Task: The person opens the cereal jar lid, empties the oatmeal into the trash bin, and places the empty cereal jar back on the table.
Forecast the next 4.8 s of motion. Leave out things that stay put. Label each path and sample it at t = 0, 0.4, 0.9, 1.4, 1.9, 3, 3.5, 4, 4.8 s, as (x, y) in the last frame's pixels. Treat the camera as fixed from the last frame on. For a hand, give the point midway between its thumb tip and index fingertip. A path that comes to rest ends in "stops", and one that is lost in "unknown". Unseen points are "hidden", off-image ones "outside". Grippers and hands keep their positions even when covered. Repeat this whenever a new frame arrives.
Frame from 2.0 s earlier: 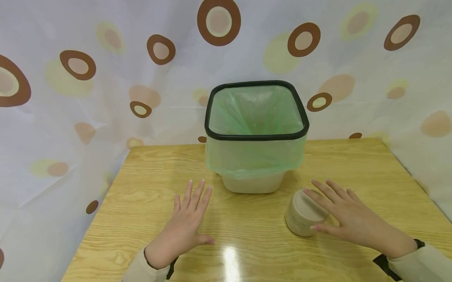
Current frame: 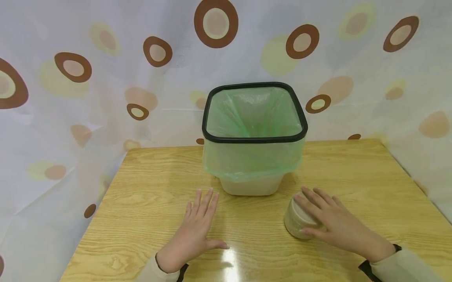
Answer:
oatmeal jar: (302, 219) (302, 219) (301, 220) (300, 220) (292, 221) (284, 222) (280, 222) (276, 221) (272, 221)
round beige jar lid: (309, 208) (309, 208) (309, 210) (307, 209) (299, 210) (289, 210) (285, 210) (281, 210) (276, 211)
right hand: (298, 210) (296, 207) (294, 205) (292, 205) (285, 205) (275, 205) (273, 206) (269, 206) (264, 206)

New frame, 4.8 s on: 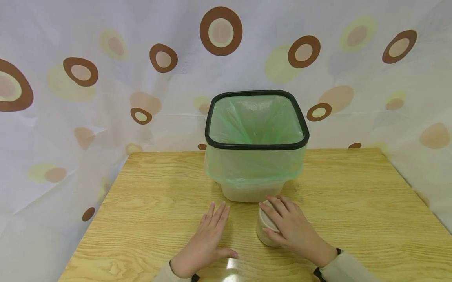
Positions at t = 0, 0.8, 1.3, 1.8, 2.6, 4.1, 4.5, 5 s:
oatmeal jar: (273, 227) (270, 228) (269, 228) (267, 228) (265, 229) (257, 229) (254, 229) (252, 228)
round beige jar lid: (277, 216) (273, 216) (272, 216) (269, 216) (268, 217) (259, 218) (257, 217) (254, 218)
right hand: (264, 212) (262, 212) (260, 212) (258, 213) (256, 213) (247, 214) (244, 211) (244, 211)

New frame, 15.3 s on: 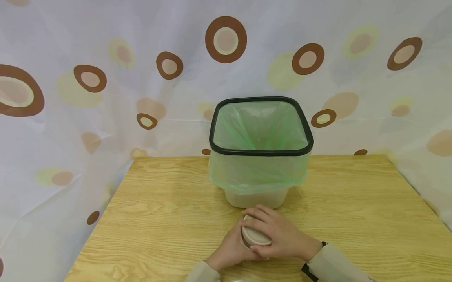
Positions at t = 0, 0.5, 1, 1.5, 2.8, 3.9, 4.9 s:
round beige jar lid: (259, 229) (259, 227) (262, 224) (271, 224) (288, 225) (298, 227) (299, 229)
right hand: (247, 230) (248, 229) (250, 226) (260, 224) (275, 224) (285, 224) (285, 227)

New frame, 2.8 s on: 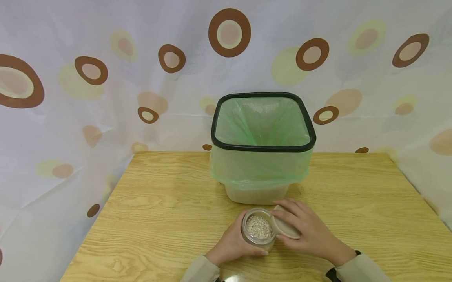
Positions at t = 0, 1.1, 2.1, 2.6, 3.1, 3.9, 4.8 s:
round beige jar lid: (289, 222) (299, 223) (300, 226) (299, 227) (299, 229) (299, 231) (298, 234)
right hand: (276, 220) (285, 221) (286, 223) (284, 226) (286, 228) (286, 230) (287, 232)

